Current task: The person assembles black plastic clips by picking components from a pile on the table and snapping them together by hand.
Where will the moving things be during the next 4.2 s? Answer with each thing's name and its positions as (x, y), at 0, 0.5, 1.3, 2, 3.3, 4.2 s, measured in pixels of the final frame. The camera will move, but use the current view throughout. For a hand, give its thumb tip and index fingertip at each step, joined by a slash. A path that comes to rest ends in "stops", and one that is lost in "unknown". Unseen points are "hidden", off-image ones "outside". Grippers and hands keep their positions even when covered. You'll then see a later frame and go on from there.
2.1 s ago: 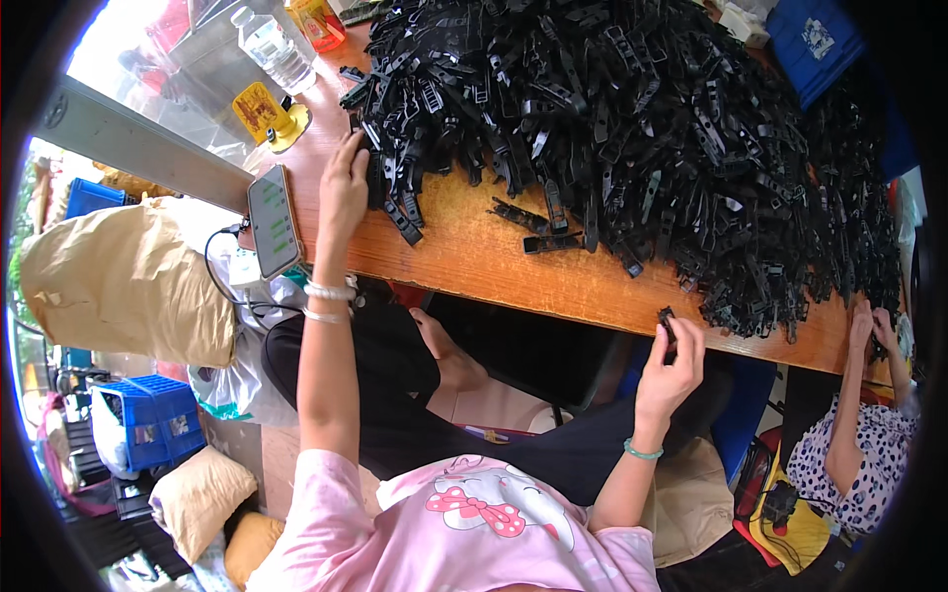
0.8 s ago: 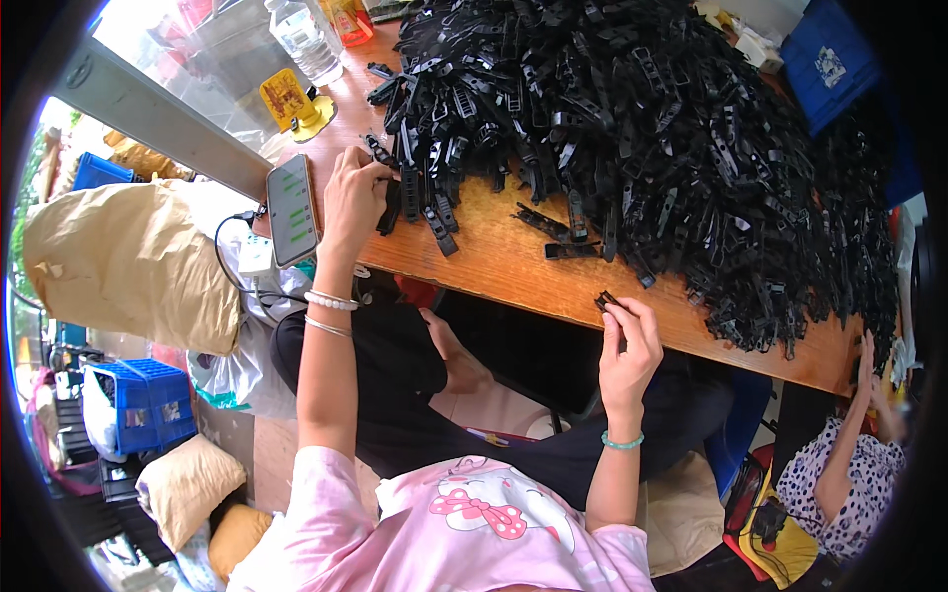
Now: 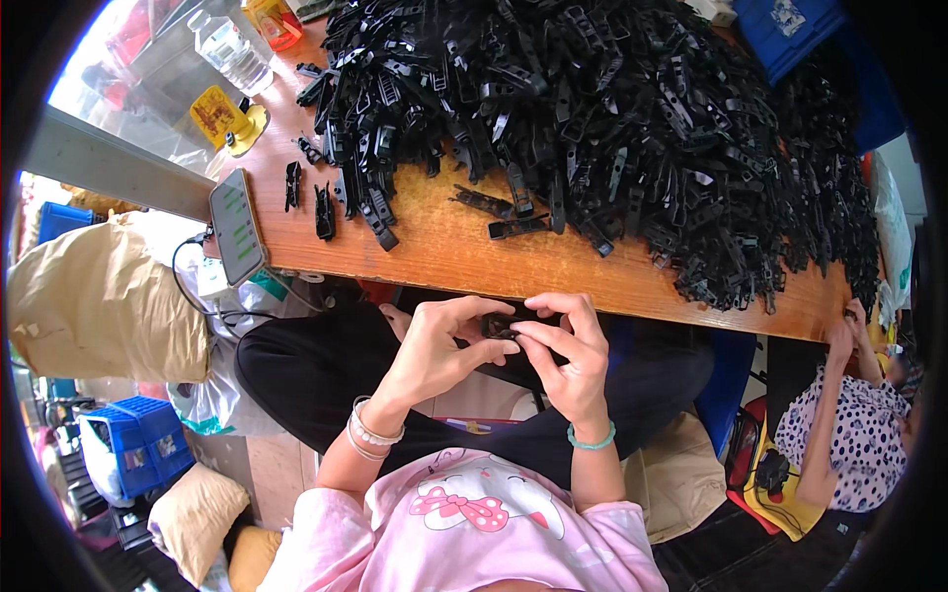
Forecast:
small black plastic buckle: (505, 329) (531, 332) (583, 304) (548, 304) (535, 289) (515, 323)
black plastic clip frame: (493, 326) (522, 329) hidden hidden hidden hidden
black plastic clip strip: (518, 226) (518, 226) (520, 226) (539, 298) hidden hidden
black plastic clip lever: hidden hidden hidden hidden (416, 190) (509, 301)
left hand: (509, 347)/(507, 311) (538, 353)/(536, 315) (499, 233)/(492, 223) (525, 283)/(513, 315) (430, 193)/(411, 181) (495, 344)/(509, 286)
right hand: (524, 335)/(520, 324) (545, 349)/(538, 336) (589, 316)/(583, 309) (558, 314)/(558, 311) (552, 302)/(552, 288) (538, 328)/(541, 305)

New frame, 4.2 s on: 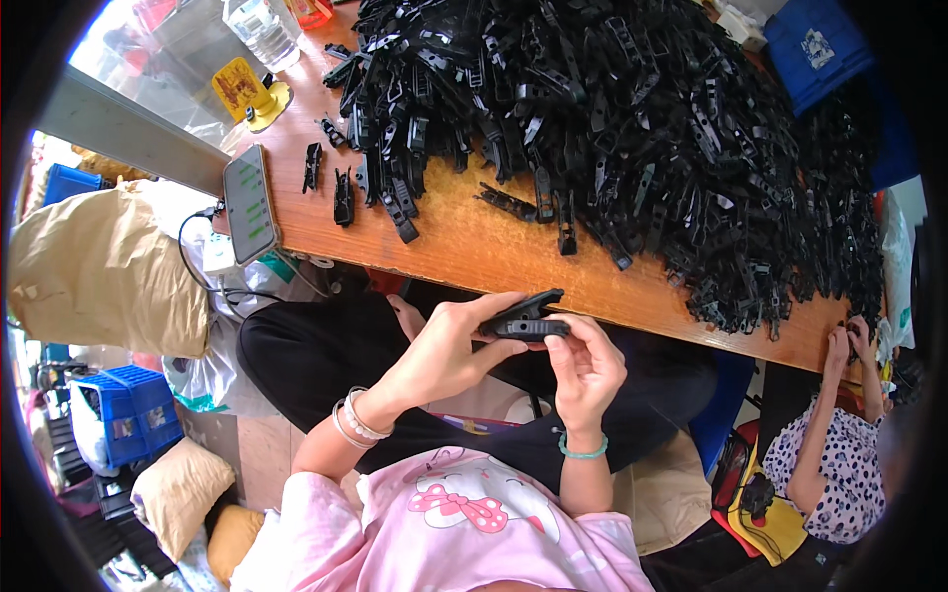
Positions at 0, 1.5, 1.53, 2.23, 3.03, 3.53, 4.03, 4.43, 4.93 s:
black plastic clip strip: (507, 203) (507, 203) (507, 203) (507, 203) (507, 203) (507, 202) (535, 294) (537, 305) (525, 306)
black plastic clip frame: hidden hidden hidden (540, 312) (536, 306) (577, 308) (549, 304) hidden hidden
left hand: (508, 346)/(526, 290) (360, 156)/(363, 163) (376, 169)/(379, 174) (542, 326)/(544, 294) (534, 324)/(538, 284) (494, 214)/(502, 196) (506, 303)/(522, 294) (512, 284)/(526, 299) (540, 320)/(529, 318)
right hand: (551, 333)/(557, 311) (535, 265)/(537, 259) (538, 262)/(541, 256) (681, 272)/(688, 270) (552, 323)/(555, 314) (586, 320)/(587, 314) (563, 311)/(555, 310) (560, 316)/(554, 319) (539, 329)/(547, 311)

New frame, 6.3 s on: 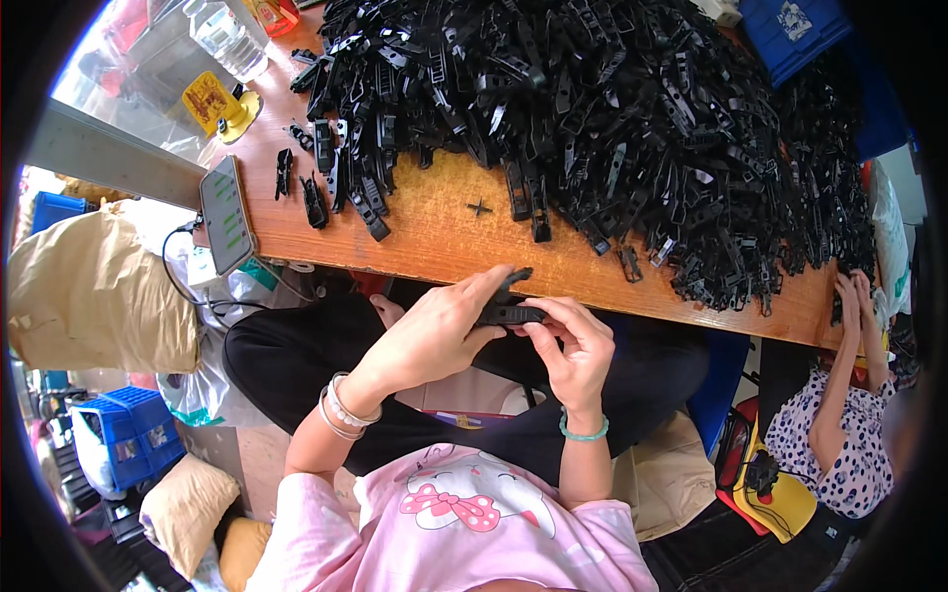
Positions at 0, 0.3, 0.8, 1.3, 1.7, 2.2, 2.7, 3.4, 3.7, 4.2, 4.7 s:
black plastic clip strip: (511, 315) (512, 334) (517, 343) hidden hidden hidden hidden hidden hidden hidden hidden
black plastic clip lever: (511, 283) (515, 319) hidden hidden hidden hidden hidden hidden hidden hidden hidden
left hand: (497, 330)/(506, 264) (504, 354)/(516, 300) (520, 367)/(511, 323) (465, 209)/(455, 204) (227, 332)/(238, 327) (365, 313)/(370, 303) (339, 308)/(349, 300) (294, 147)/(297, 138) (301, 113)/(310, 109) (318, 123)/(312, 117) (351, 147)/(341, 148)
right hand: (522, 324)/(526, 301) (521, 335)/(529, 299) (528, 347)/(533, 323) (515, 343)/(509, 333) (514, 333)/(510, 334) (571, 335)/(563, 334) (509, 323)/(503, 324) (516, 340)/(511, 342) (517, 338)/(511, 340) (516, 339)/(510, 342) (460, 333)/(448, 328)

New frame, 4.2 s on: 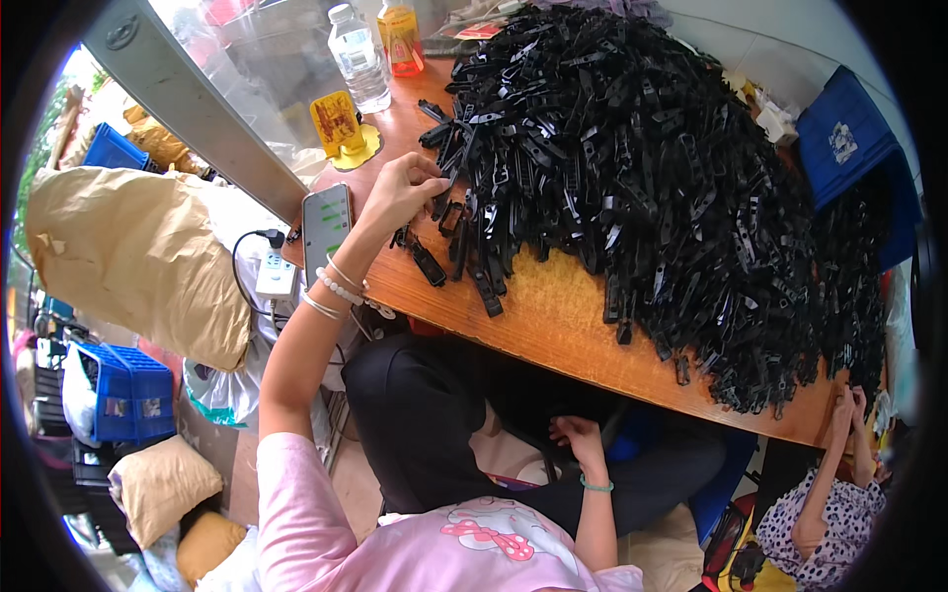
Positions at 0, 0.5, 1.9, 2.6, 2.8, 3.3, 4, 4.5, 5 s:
black plastic clip frame: hidden hidden (597, 404) (637, 397) (635, 390) (623, 393) (619, 390) (595, 404) (595, 407)
black plastic clip strip: hidden (622, 318) (622, 318) (620, 310) (626, 329) (625, 387) hidden hidden hidden
black plastic clip lever: hidden hidden hidden hidden hidden hidden hidden (437, 137) (528, 225)
left hand: (441, 185)/(434, 176) (471, 220)/(460, 217) (592, 420)/(603, 385) (616, 334)/(607, 329) (599, 336)/(595, 333) (605, 368)/(591, 394) (549, 264)/(547, 276) (440, 151)/(426, 149) (519, 234)/(523, 204)
right hand: (558, 417)/(550, 419) (528, 406)/(518, 399) (611, 420)/(619, 407) (639, 408)/(636, 401) (645, 400)/(641, 395) (633, 397)/(633, 402) (635, 396)/(631, 384) (612, 408)/(610, 397) (613, 408)/(613, 391)

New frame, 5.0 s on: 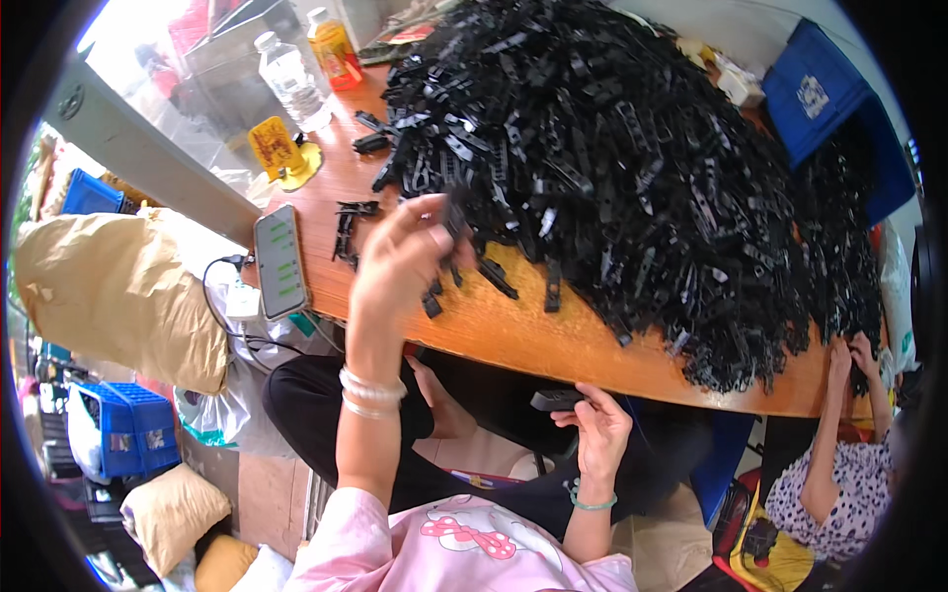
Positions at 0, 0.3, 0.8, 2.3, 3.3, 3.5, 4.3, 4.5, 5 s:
black plastic clip frame: (558, 400) (550, 390) (542, 400) (536, 407) hidden hidden hidden hidden hidden
black plastic clip lever: (453, 222) (527, 356) (537, 385) hidden hidden hidden hidden hidden hidden
black plastic clip frame: hidden hidden hidden hidden (326, 155) (376, 131) (562, 380) (548, 395) (553, 404)
left hand: (442, 233)/(448, 201) (532, 368)/(536, 335) (529, 420)/(543, 370) (456, 345)/(454, 340) (331, 163)/(321, 168) (386, 148)/(385, 154) (546, 361)/(567, 367) (543, 362)/(553, 396) (547, 369)/(548, 407)
right hand: (578, 400)/(577, 382) (565, 402)/(573, 380) (551, 412)/(574, 372) (544, 425)/(546, 406) (627, 395)/(626, 387) (667, 372)/(674, 363) (576, 401)/(577, 389) (568, 410)/(565, 396) (563, 421)/(562, 405)

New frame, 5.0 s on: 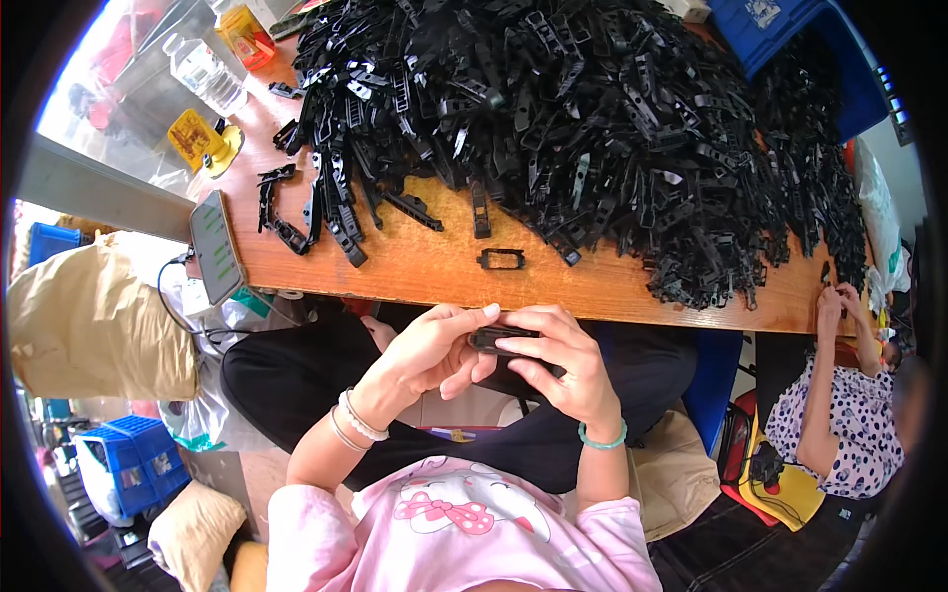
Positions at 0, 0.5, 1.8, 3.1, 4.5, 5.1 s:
black plastic clip frame: (501, 340) (609, 306) (529, 330) (502, 361) hidden hidden
rectangular black plastic frame: (501, 259) (501, 259) (501, 259) (501, 259) (535, 304) (530, 317)
small shiny black buckle: hidden hidden hidden hidden (586, 293) (548, 320)
left hand: (488, 302)/(497, 344) (553, 285)/(563, 265) (477, 287)/(474, 277) (502, 383)/(508, 332) (524, 323)/(527, 292) (522, 339)/(527, 301)
right hand: (516, 357)/(510, 339) (619, 318)/(614, 316) (547, 341)/(546, 323) (519, 357)/(525, 329) (590, 301)/(595, 294) (551, 333)/(550, 322)

